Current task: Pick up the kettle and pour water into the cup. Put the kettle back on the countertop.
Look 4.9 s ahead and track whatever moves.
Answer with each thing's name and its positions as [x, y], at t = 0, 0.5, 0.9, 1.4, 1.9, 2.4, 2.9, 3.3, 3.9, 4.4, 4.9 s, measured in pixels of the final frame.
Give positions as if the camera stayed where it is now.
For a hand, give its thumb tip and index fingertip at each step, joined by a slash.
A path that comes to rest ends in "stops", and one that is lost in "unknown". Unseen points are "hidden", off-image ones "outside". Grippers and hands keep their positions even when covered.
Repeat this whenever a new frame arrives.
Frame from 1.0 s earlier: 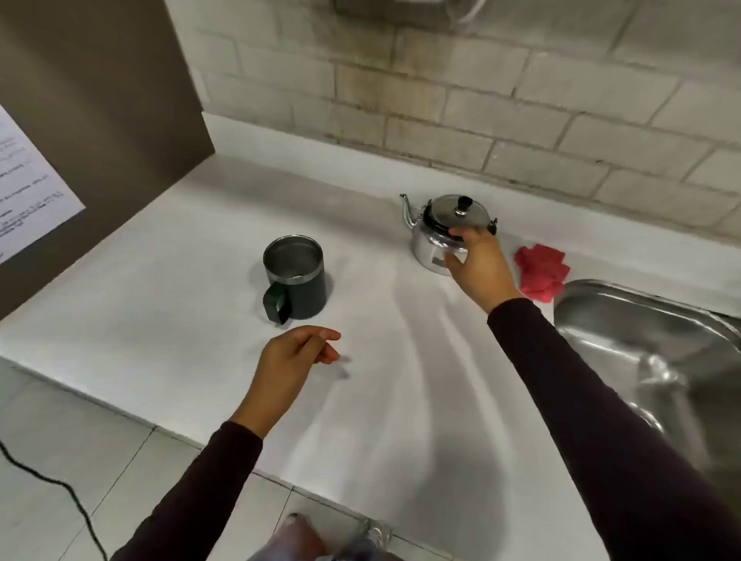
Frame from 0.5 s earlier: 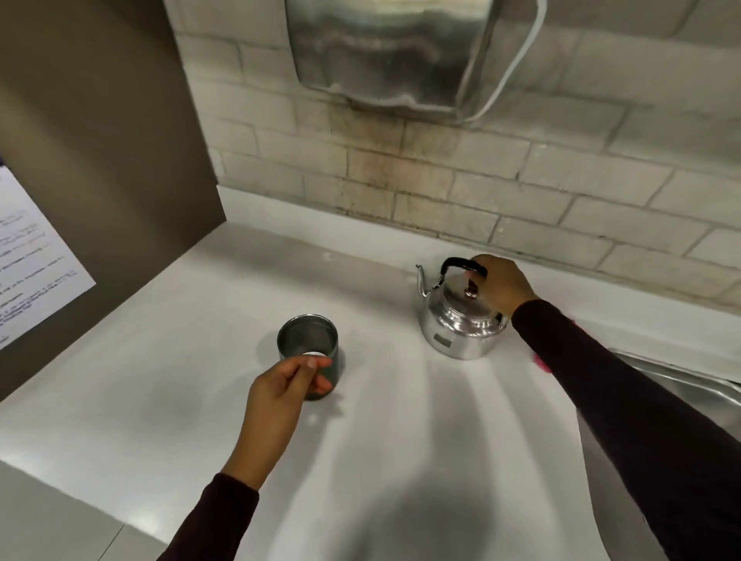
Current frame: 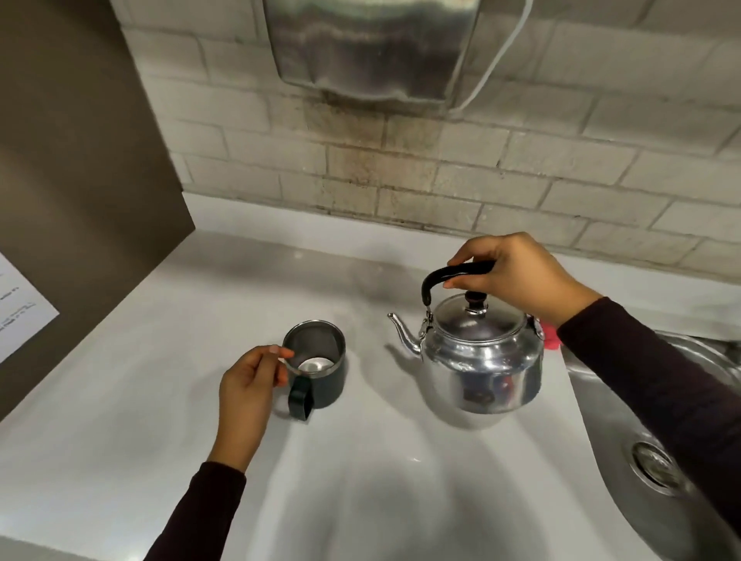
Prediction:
silver kettle with black handle: [479, 353] [461, 370] [439, 361] [444, 360] [442, 353] [443, 354] [441, 351] [450, 373] [460, 384] [477, 306] [470, 294]
left hand: [270, 355]/[293, 358] [270, 356]/[284, 379] [263, 355]/[277, 377] [265, 353]/[280, 374] [262, 353]/[277, 374] [261, 351]/[277, 371] [261, 350]/[278, 372] [267, 346]/[283, 367] [335, 338]/[347, 363] [376, 334]/[389, 354] [389, 338]/[403, 357]
right hand: [444, 285]/[449, 270] [390, 304]/[390, 285] [357, 303]/[359, 286] [349, 304]/[356, 286] [343, 296]/[348, 276] [339, 299]/[344, 276] [338, 290]/[343, 269] [376, 295]/[385, 278] [488, 321]/[503, 327] [475, 264]/[485, 261] [459, 304]/[462, 296]

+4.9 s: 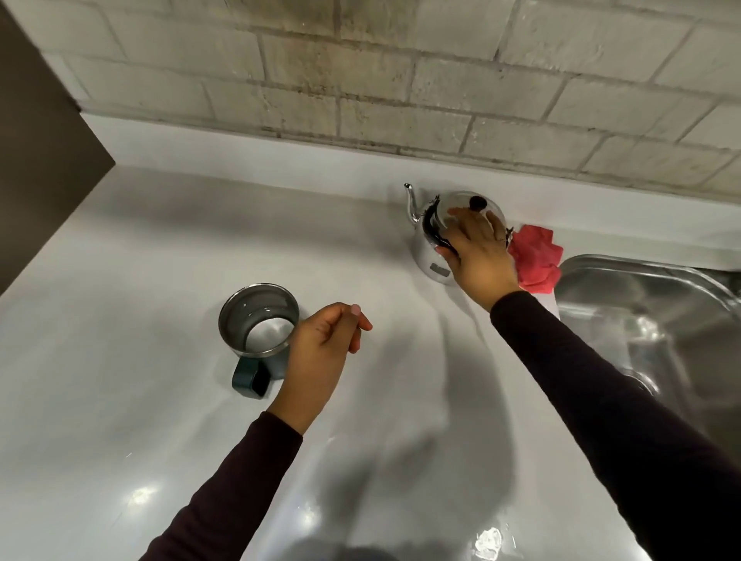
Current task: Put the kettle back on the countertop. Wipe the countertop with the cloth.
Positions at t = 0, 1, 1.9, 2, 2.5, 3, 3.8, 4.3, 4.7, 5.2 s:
dark green metal mug: [262, 331] [262, 331] [264, 331] [253, 327] [186, 309] [180, 313] [238, 328] [243, 336] stops
red cloth: [536, 259] [422, 351] [325, 313] [308, 304] [263, 368] [219, 309] [316, 385] [312, 400] [424, 403] [539, 286]
left hand: [352, 305]/[369, 330] [214, 333]/[239, 356] [251, 353]/[254, 386] [241, 350]/[239, 386] [171, 335]/[174, 375] [160, 343]/[155, 392] [225, 354]/[228, 387] [214, 358]/[223, 380] [285, 379]/[301, 401] [378, 367]/[401, 384]
right hand: [442, 250]/[447, 239] [423, 368]/[404, 370] [344, 318]/[342, 291] [334, 299]/[326, 278] [288, 396]/[285, 358] [245, 322]/[235, 296] [329, 389]/[333, 354] [329, 390]/[333, 357] [421, 397]/[421, 374] [500, 286]/[499, 277]

